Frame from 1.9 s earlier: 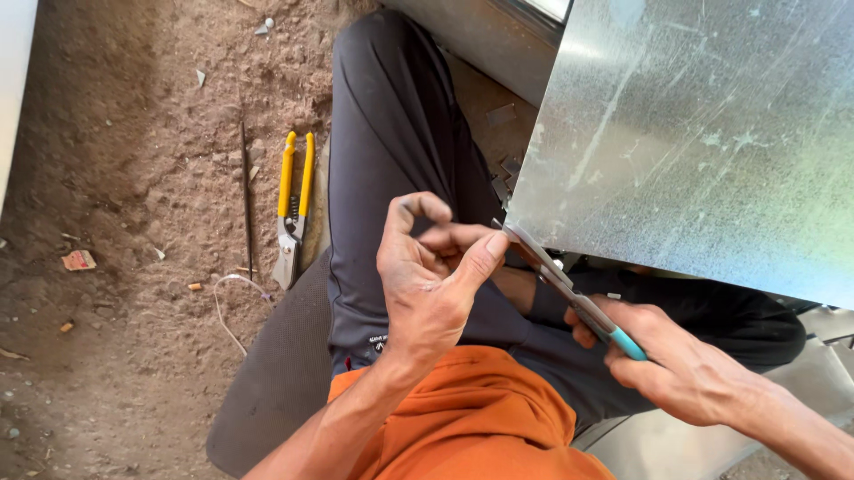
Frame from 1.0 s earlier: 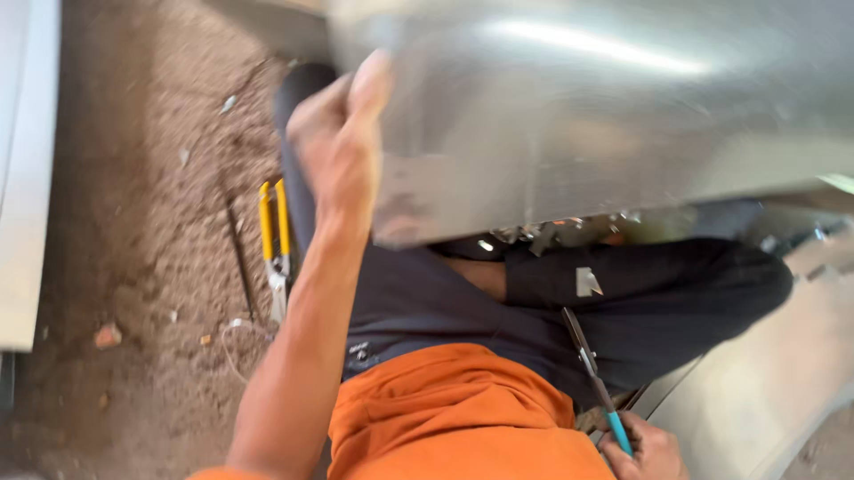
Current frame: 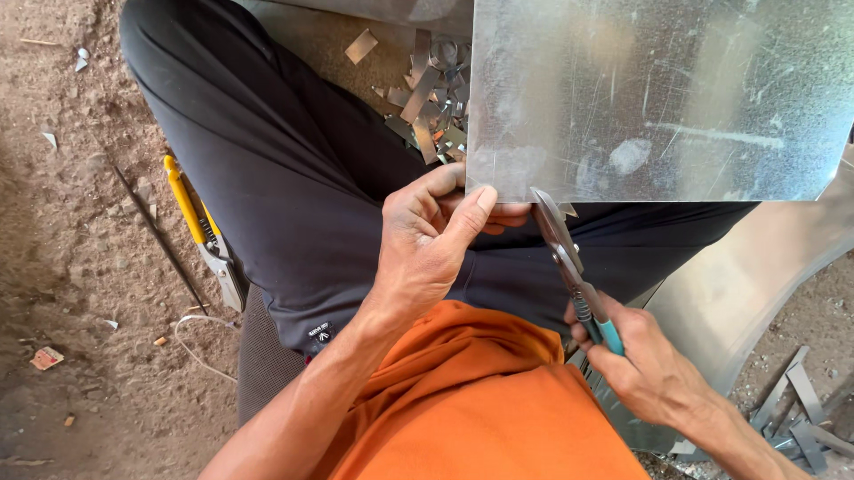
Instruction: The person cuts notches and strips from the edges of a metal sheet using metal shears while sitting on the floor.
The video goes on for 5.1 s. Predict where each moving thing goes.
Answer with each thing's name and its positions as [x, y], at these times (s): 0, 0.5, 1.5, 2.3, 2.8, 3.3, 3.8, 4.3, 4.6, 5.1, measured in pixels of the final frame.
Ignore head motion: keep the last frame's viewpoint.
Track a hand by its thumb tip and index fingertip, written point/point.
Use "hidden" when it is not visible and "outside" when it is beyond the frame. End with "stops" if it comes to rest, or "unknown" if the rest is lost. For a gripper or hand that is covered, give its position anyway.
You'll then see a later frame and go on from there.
teal-handled metal shears: [574, 277] [586, 294] [588, 294] [644, 284] [592, 310] [558, 286] [558, 286] [541, 307] [559, 305] [558, 288]
galvanized metal sheet with white smudge: [654, 96] [666, 103] [645, 119] [484, 47] [467, 41] [587, 72] [572, 85] [546, 100] [554, 90] [545, 26]
left hand: [490, 189]/[509, 176] [497, 202]/[506, 165] [534, 114]/[533, 151] [683, 205]/[677, 195] [627, 191]/[619, 184] [511, 231]/[490, 156] [496, 234]/[479, 160] [485, 251]/[477, 194] [489, 228]/[487, 202] [465, 218]/[460, 196]
right hand: [592, 345]/[575, 317] [609, 367]/[584, 317] [622, 371]/[593, 335] [608, 354]/[593, 332] [587, 385]/[575, 371] [596, 379]/[546, 282] [590, 377]/[555, 310] [576, 362]/[576, 349] [563, 368]/[560, 362] [555, 349]/[549, 337]

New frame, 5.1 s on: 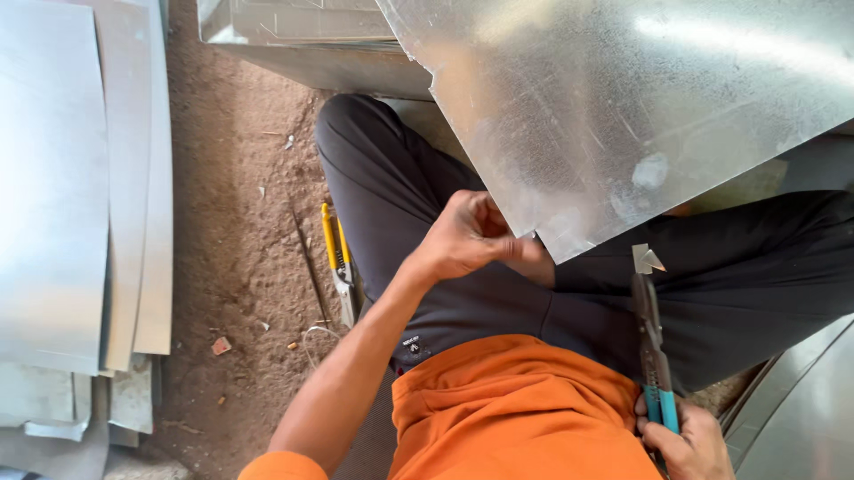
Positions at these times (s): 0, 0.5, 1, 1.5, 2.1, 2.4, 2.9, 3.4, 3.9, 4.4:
teal-handled metal shears: [651, 349] [717, 375] [737, 351] [689, 362] [642, 336] [628, 328] [607, 316] [668, 329] [666, 304] [526, 259]
galvanized metal sheet with white smudge: [607, 93] [554, 67] [551, 90] [524, 75] [513, 36] [629, 132] outside outside stops
galvanized metal sheet with scribed lines: hidden hidden hidden hidden [354, 27] [354, 27] [354, 27] outside [609, 11] [466, 58]
left hand: [519, 245]/[519, 229] [732, 256]/[734, 253] [770, 284]/[772, 273] [672, 261]/[660, 257] [604, 220]/[588, 180] [720, 393]/[710, 365] outside outside [410, 183]/[396, 162] [424, 206]/[427, 174]
right hand: [646, 418]/[641, 405] [671, 429]/[658, 375] [677, 411]/[673, 366] [734, 427]/[732, 426] [615, 398]/[611, 388] [582, 380]/[576, 372] [583, 377]/[578, 368] [643, 392]/[630, 382] [638, 379]/[624, 360] [539, 344]/[518, 307]

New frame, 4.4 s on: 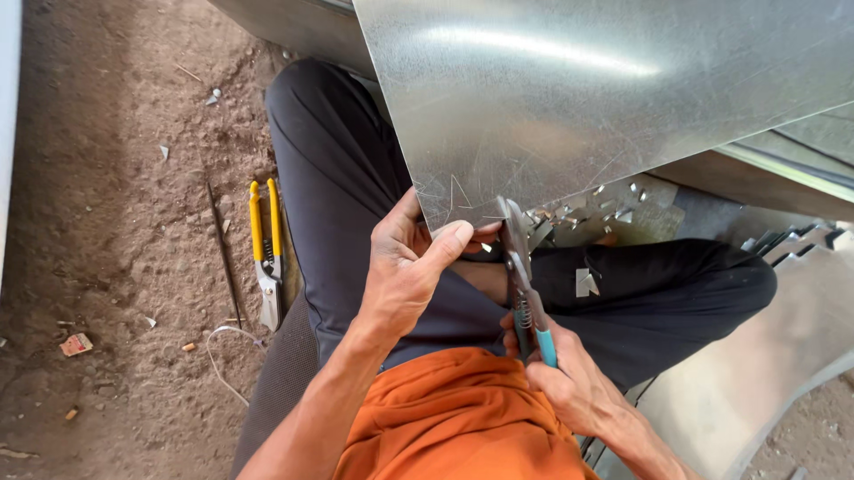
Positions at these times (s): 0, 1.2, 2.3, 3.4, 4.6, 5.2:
teal-handled metal shears: [524, 283] [624, 380] [657, 367] [608, 342] [585, 305] [579, 324]
galvanized metal sheet with scribed lines: [587, 87] [600, 175] [568, 192] [596, 132] [595, 137] [610, 158]
left hand: [468, 224]/[470, 188] [656, 296]/[652, 295] [647, 337]/[641, 323] [538, 255]/[527, 229] [525, 253]/[511, 202] [565, 268]/[554, 221]
right hand: [535, 370]/[507, 328] [603, 456]/[580, 388] [622, 420]/[611, 396] [611, 402]/[595, 384] [616, 395]/[583, 365] [581, 408]/[554, 358]

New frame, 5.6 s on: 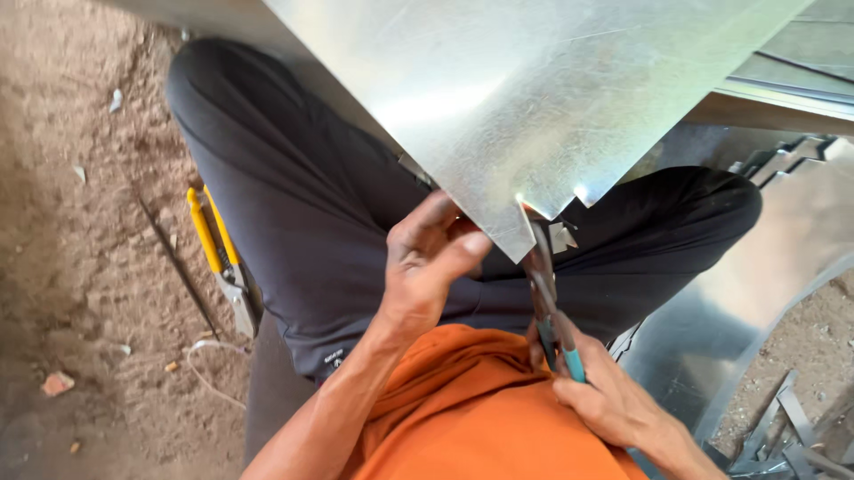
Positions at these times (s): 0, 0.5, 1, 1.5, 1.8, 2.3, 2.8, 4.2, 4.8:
teal-handled metal shears: [548, 304] [609, 320] [607, 314] [627, 305] [608, 316] [614, 325] [529, 297] [581, 284] [484, 217]
galvanized metal sheet with scribed lines: [534, 87] [534, 65] [583, 98] [585, 119] [557, 119] [612, 133] [672, 146] outside outside
left hand: [491, 235]/[492, 193] [511, 195]/[517, 178] [641, 238]/[644, 237] [645, 252]/[639, 227] [630, 251]/[626, 234] [514, 208]/[509, 186] [488, 229]/[468, 208] [386, 88]/[385, 73] [379, 187]/[359, 169]
right hand: [560, 377]/[547, 348] [577, 382]/[567, 360] [588, 386]/[562, 332] [596, 370]/[588, 368] [591, 380]/[580, 348] [590, 392]/[574, 366] [561, 378]/[529, 317] [575, 337]/[567, 323] [547, 291]/[495, 241]

